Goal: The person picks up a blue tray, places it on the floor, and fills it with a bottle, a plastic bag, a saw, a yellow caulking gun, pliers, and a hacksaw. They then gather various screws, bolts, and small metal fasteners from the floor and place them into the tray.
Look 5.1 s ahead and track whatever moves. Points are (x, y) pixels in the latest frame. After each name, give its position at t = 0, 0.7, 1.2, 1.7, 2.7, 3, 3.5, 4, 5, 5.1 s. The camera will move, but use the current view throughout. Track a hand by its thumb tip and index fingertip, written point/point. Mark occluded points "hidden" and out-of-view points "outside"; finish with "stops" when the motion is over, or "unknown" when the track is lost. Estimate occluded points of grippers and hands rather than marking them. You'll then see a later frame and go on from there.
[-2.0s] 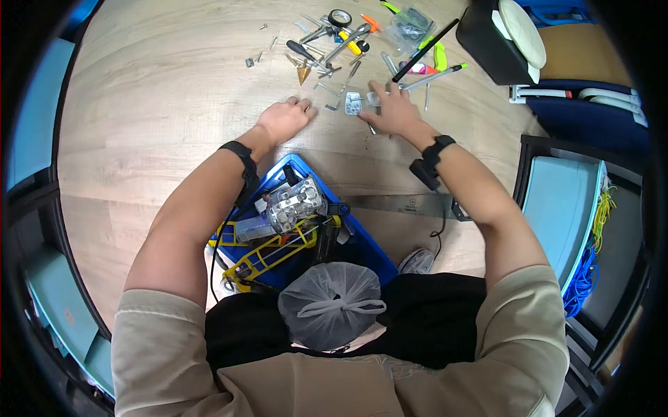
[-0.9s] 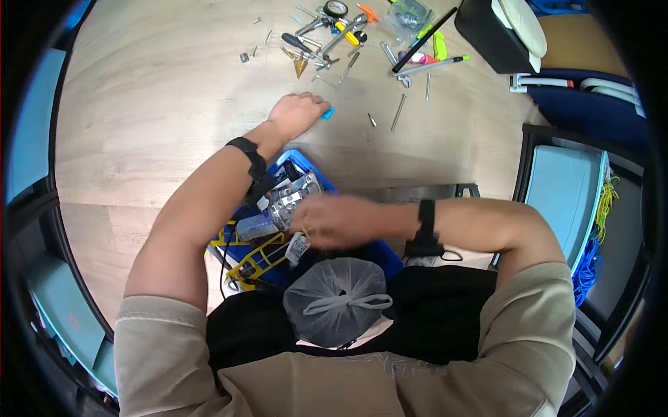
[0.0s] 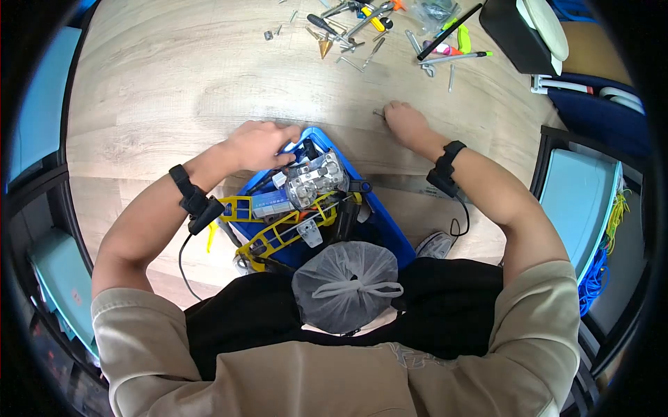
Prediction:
long black rod: (450, 31) (450, 31) (450, 31) (450, 31) (442, 69) (441, 71) (449, 76) (379, 152) (343, 258) (343, 258)
clear plastic bag with dark parts: (433, 11) (433, 11) (433, 11) (428, 8) (424, 52) (421, 57) (426, 57) (374, 218) (334, 234) (334, 234)
small pink bottle with red cap: (447, 50) (447, 50) (447, 50) (447, 50) (447, 50) (447, 50) (447, 50) (447, 50) (440, 124) (436, 122)
left hand: (287, 156)/(291, 141) (212, 148)/(214, 135) (261, 99)/(218, 67) (263, 106)/(215, 70) (261, 108)/(215, 68) unknown
right hand: (390, 123)/(387, 115) (340, 151)/(339, 140) (450, 38)/(471, 42) (420, 6)/outside (424, 58)/(435, 28) (428, 49)/(434, 31) (448, 42)/(448, 35) (401, 204)/(389, 202) (446, 136)/(443, 119) (443, 136)/(437, 118)

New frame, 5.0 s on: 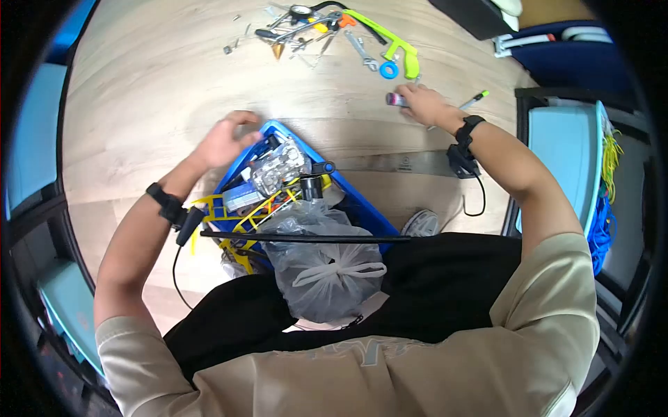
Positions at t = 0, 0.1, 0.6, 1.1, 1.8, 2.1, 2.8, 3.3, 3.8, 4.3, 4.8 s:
blue plastic tray: (294, 198) (294, 197) (307, 203) (300, 205) (303, 201) (301, 203) (298, 204) (303, 202) (309, 202) (309, 202) (300, 195)
green hacksaw: (386, 33) (386, 33) (386, 33) (386, 33) (386, 33) (375, 29) (365, 39) (385, 25) (309, 178) (333, 199) (335, 192)
small pink bottle with red cap: (401, 100) (397, 100) (344, 214) (344, 214) (344, 214) (344, 214) (344, 214) (344, 214) hidden hidden hidden
metal file with green tip: (464, 105) (464, 105) (464, 105) (455, 112) (337, 167) (337, 167) (337, 167) (337, 167) hidden hidden hidden
blue tape roll: (388, 70) (388, 70) (388, 70) (388, 70) (388, 70) (388, 70) (388, 70) (388, 70) (388, 70) (388, 70) (346, 118)
adjustable wrench: (360, 50) (360, 50) (360, 50) (360, 50) (360, 50) (360, 50) (367, 58) (387, 49) hidden hidden hidden
left hand: (260, 138)/(256, 122) (274, 159)/(275, 138) (281, 151)/(273, 118) (279, 153)/(268, 115) (281, 134)/(273, 116) (284, 141)/(271, 117) (289, 146)/(272, 116) (287, 142)/(271, 115) (238, 107)/(265, 111) (268, 181)/(264, 169) (258, 149)/(247, 138)
right hand: (406, 108)/(400, 93) (404, 110)/(395, 94) (375, 189)/(376, 179) (443, 117)/(435, 109) (350, 153)/(348, 136) (373, 50)/(393, 24) (361, 41)/(374, 42) (377, 28)/(384, 19) (309, 190)/(307, 167) (347, 160)/(334, 152) (359, 125)/(341, 109)

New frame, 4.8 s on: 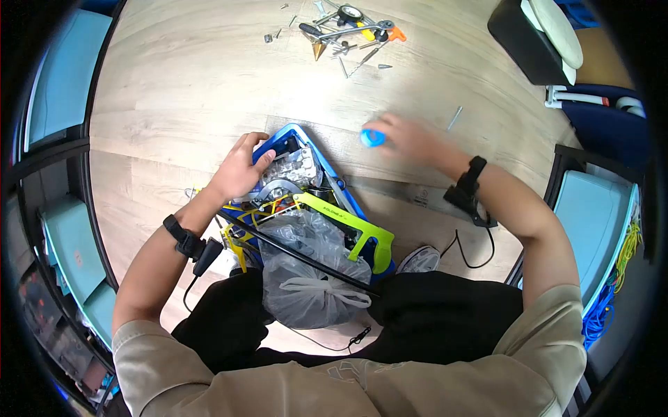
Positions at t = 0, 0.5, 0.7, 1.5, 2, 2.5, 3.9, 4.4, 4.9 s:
blue tape roll: (373, 137) (312, 142) (291, 145) stops
orange T-handle wrench: (397, 34) (397, 34) (397, 34) (397, 34) (397, 34) (397, 34) (397, 34) (397, 34) (375, 44)
chrome ratchet wrench: (356, 29) (356, 29) (356, 29) (356, 29) (374, 30) (365, 59) (365, 59) (365, 59) (358, 69)
black tape roll: (350, 14) (350, 14) (350, 14) (346, 9) (331, 19) (326, 68) (275, 212) stops
gold step drill bit: (318, 50) (318, 50) (318, 50) (318, 50) (322, 58) hidden (286, 232) stops
black-handled screwdriver: (311, 30) (311, 30) (311, 30) (311, 30) (303, 44) (310, 92) hidden hidden hidden
silver threaded screw: (454, 119) (454, 119) (452, 121) (328, 1) hidden hidden hidden hidden hidden
left hand: (271, 152)/(265, 138) (284, 157)/(288, 130) (285, 157)/(289, 124) (309, 163)/(284, 122) (310, 164)/(285, 122) (307, 117)/(287, 98) (271, 231)/(247, 189) (304, 125)/(281, 108) (280, 106)/(232, 97)
right hand: (382, 149)/(367, 129) (364, 113)/(359, 101) (453, 112)/(464, 104) (336, 16)/(349, 3) (320, 53)/(317, 23) (337, 84)/(319, 80) (285, 212)/(255, 188) (372, 88)/(354, 56) (369, 49)/(372, 29)

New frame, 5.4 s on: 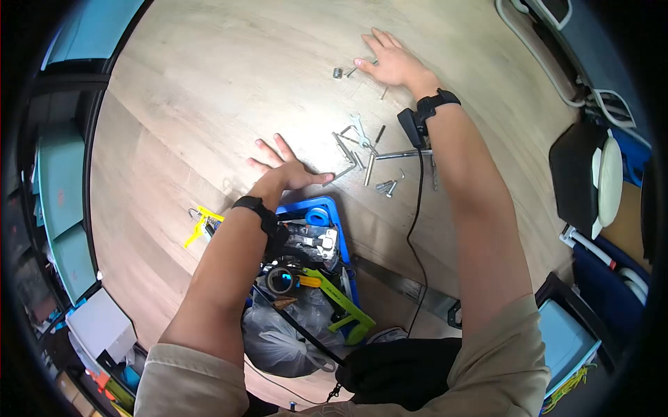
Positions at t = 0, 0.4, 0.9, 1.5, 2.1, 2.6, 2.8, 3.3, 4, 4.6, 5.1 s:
orange T-handle wrench: (447, 134) (449, 133) (449, 133) (449, 133) (449, 133) (449, 133) (449, 133) (449, 133) (448, 130) (390, 219) (329, 297)
chrome ratchet wrench: (405, 154) (405, 154) (405, 154) (405, 154) (405, 154) (405, 154) (405, 154) (405, 154) (413, 164) (404, 159) (292, 291)
bunch of bolts, hex keys and a small spanner: (357, 146) (357, 146) (348, 148) (340, 147) (349, 135) (253, 269) (260, 270) (277, 264) stops
small metal socket: (337, 73) (338, 87) hidden hidden (332, 135) stops
left hand: (330, 184)/(277, 140) (332, 177)/(276, 139) (329, 169)/(275, 135) (321, 150)/(275, 137) (271, 144)/(278, 148) (231, 249)/(257, 224) (240, 248)/(256, 226) (249, 223)/(250, 201) (287, 215)/(283, 195) (279, 203)/(278, 189) (255, 211)/(267, 199)
right hand: (357, 63)/(364, 35) (342, 119)/(331, 94) (332, 166)/(336, 130) (340, 159)/(354, 142) (341, 155)/(354, 144) (253, 292)/(249, 273) (271, 305)/(259, 274) (406, 175)/(398, 151) (433, 165)/(428, 133) (420, 182)/(426, 174) (311, 318)/(314, 297)

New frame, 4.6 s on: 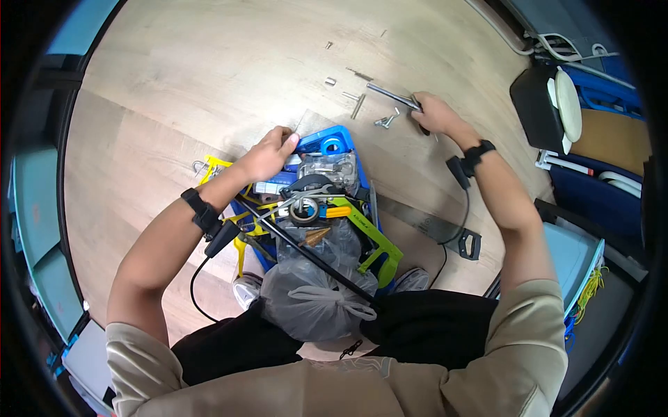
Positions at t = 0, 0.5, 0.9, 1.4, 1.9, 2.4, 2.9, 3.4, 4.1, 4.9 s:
orange T-handle wrench: (396, 144) (356, 228) (352, 243) (364, 221) stops
chrome ratchet wrench: (395, 97) (318, 229) (332, 228) (338, 228) stops
left hand: (295, 135)/(286, 132) (280, 136)/(283, 134) (279, 150)/(279, 143) (307, 142)/(296, 130) (281, 103)/(267, 90) (280, 110)/(274, 109) (287, 129)/(251, 86) (285, 119)/(251, 87) (285, 113)/(251, 87) (283, 113)/(252, 86)
right hand: (413, 111)/(416, 106) (348, 246)/(346, 224) (358, 273)/(345, 235) (391, 115)/(415, 112) (374, 118)/(377, 103) (303, 159)/(295, 145) (376, 53)/(371, 43) (322, 45)/(314, 39) (324, 85)/(325, 81) (328, 71)/(334, 69)

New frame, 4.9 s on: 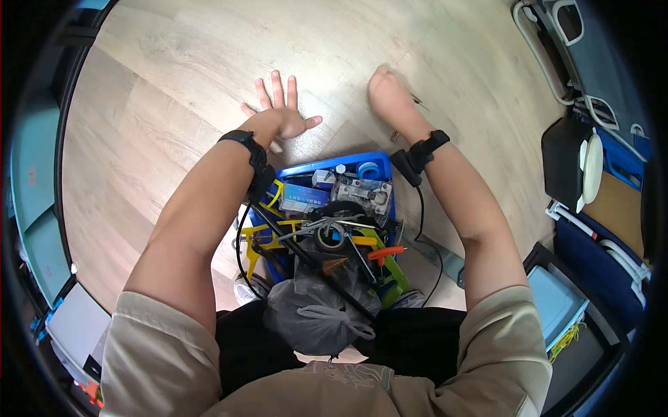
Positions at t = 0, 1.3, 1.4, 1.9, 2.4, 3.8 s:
small dark driver bit: (416, 101) (411, 124) (415, 128) hidden hidden hidden
left hand: (322, 119)/(290, 79) (402, 139)/(399, 116) (400, 138)/(396, 119) (405, 155)/(402, 139) (393, 152)/(390, 137) (346, 165)/(325, 152)
right hand: (378, 83)/(385, 81) (417, 132)/(419, 126) (418, 140)/(422, 133) (411, 226)/(416, 222) (391, 208)/(390, 201) (433, 298)/(430, 291)

